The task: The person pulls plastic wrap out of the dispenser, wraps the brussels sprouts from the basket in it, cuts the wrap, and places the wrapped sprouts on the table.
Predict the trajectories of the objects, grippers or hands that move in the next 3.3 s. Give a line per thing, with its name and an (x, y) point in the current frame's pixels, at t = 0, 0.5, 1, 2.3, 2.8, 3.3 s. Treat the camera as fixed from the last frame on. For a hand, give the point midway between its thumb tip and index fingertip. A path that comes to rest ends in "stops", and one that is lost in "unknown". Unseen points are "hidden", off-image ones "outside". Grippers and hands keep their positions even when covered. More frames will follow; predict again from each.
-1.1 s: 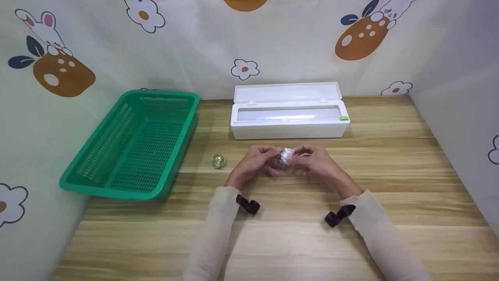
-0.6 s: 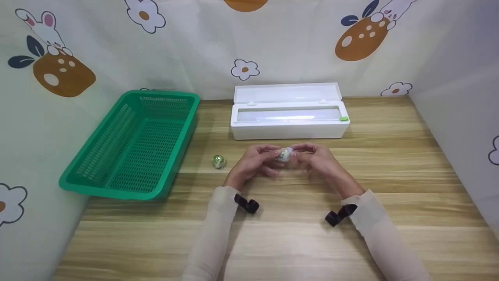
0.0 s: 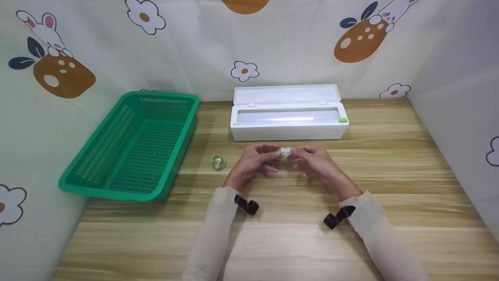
plastic-wrapped brussels sprout: (285, 154) (284, 155) (282, 156) (241, 167) (231, 173) hidden
left hand: (278, 153) (277, 152) (276, 157) (233, 168) (222, 173) unknown
right hand: (287, 153) (286, 154) (285, 156) (245, 168) (235, 173) unknown

